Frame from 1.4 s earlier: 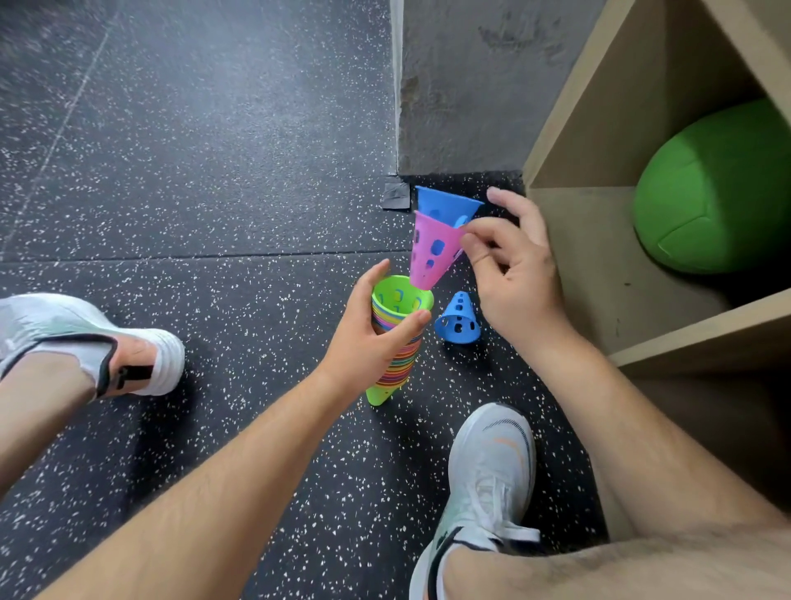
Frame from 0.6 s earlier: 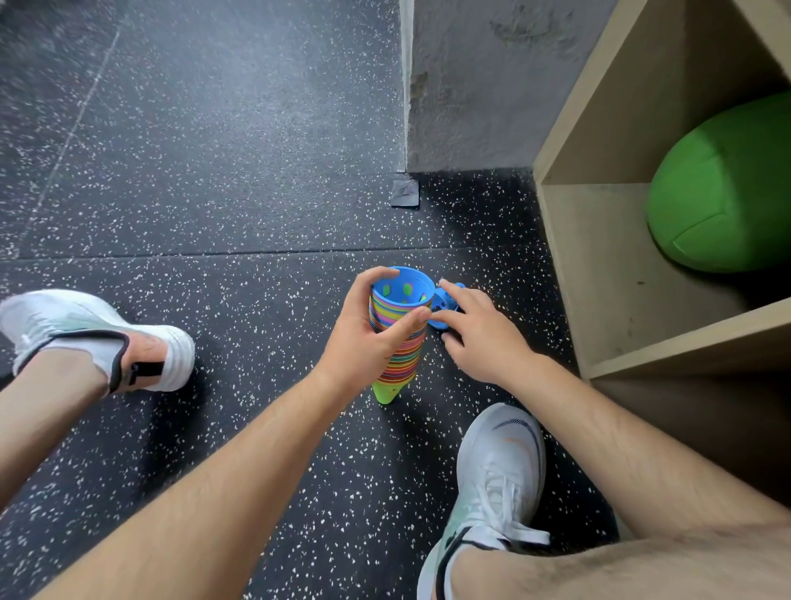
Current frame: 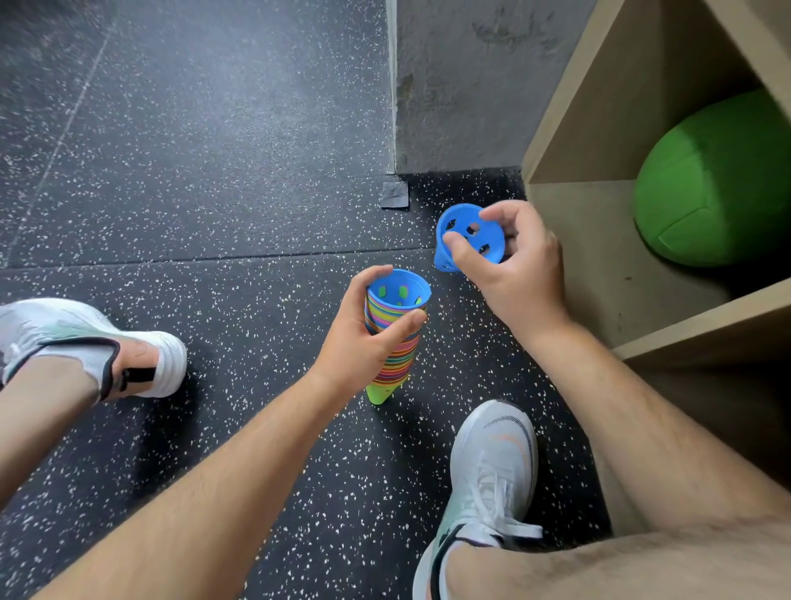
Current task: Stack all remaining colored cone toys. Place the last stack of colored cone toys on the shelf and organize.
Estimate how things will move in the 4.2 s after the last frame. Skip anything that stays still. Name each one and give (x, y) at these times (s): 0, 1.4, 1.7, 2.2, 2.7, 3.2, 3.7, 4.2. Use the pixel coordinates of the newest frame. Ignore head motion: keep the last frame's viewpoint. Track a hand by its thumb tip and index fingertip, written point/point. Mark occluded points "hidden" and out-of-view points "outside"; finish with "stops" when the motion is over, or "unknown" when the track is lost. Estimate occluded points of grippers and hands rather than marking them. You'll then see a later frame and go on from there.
tall multicolored cone stack with green tip: (392, 340) (363, 288) hidden hidden hidden hidden hidden hidden
single blue cone: (467, 238) (402, 223) hidden hidden hidden hidden hidden hidden
left hand: (424, 313)/(396, 273) (348, 369)/(338, 332) outside unknown
right hand: (451, 235)/(483, 221) (394, 236)/(400, 207) unknown

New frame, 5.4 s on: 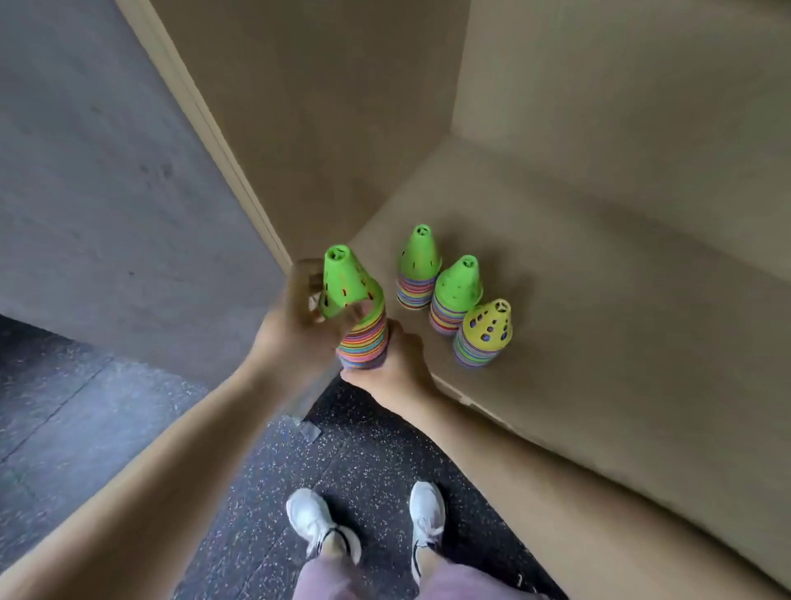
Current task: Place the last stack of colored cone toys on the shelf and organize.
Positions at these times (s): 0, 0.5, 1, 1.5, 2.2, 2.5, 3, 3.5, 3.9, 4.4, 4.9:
tall multicolored cone stack with green tip: (355, 312) (346, 238) (352, 233) (358, 240) stops
multicolored cone stack with yellow tip: (483, 334) (483, 334) (483, 334) (490, 333) (473, 344) (445, 278) (325, 95) (337, 152) (352, 154) stops
left hand: (366, 304)/(341, 275) (355, 234)/(339, 213) (351, 253)/(333, 223) (495, 347)/(493, 305) (474, 340)/(481, 313) (459, 272)/(448, 220) (329, 87)/(315, 24) (333, 186)/(326, 113) (411, 231)/(418, 181) (466, 294)/(474, 262) (454, 291)/(465, 263)
right hand: (342, 373)/(370, 342) (339, 281)/(360, 269) (346, 291)/(376, 277) (467, 384)/(499, 392) (449, 372)/(471, 347) (417, 347)/(442, 320) (315, 196)/(342, 169) (332, 231)/(356, 205) (458, 239)/(474, 213) (463, 319)/(483, 285) (438, 332)/(450, 306)

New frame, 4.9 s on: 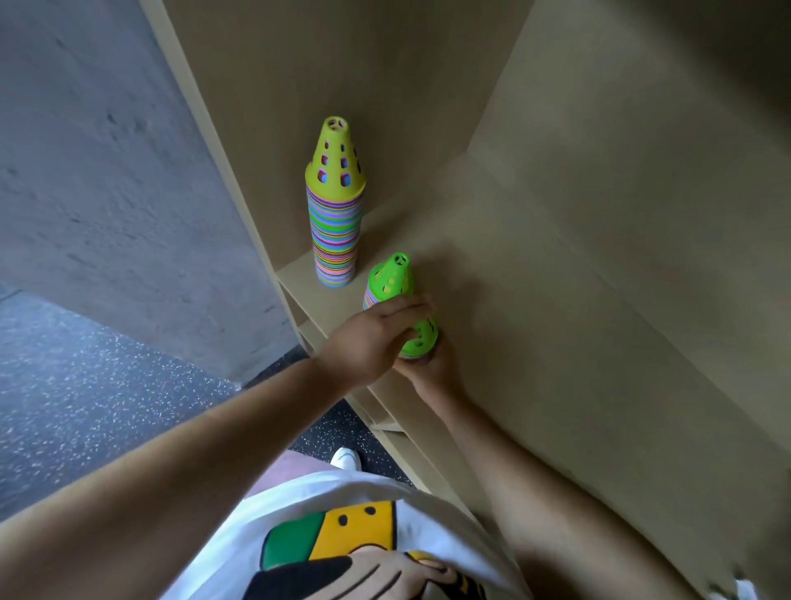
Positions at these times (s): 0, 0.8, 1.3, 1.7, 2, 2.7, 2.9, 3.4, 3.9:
short multicolored cone stack with green tip: (417, 336) outside (344, 79) (341, 91) stops
short multicolored cone stack with lime tip: (389, 282) (389, 282) (389, 282) (395, 296) (396, 301) (389, 284) (433, 216) outside outside
left hand: (411, 332)/(430, 307) outside (360, 83)/outside (399, 282)/(416, 252) (384, 304)/(404, 266) (365, 284)/(390, 246) (422, 203)/(441, 147) unknown
right hand: (389, 358)/(408, 336) (312, 102)/(353, 73) (326, 190)/(363, 167) (416, 301)/(439, 277) (398, 328)/(426, 296) (363, 309)/(390, 287) (395, 253)/(423, 230) outside (304, 44)/(362, 28)

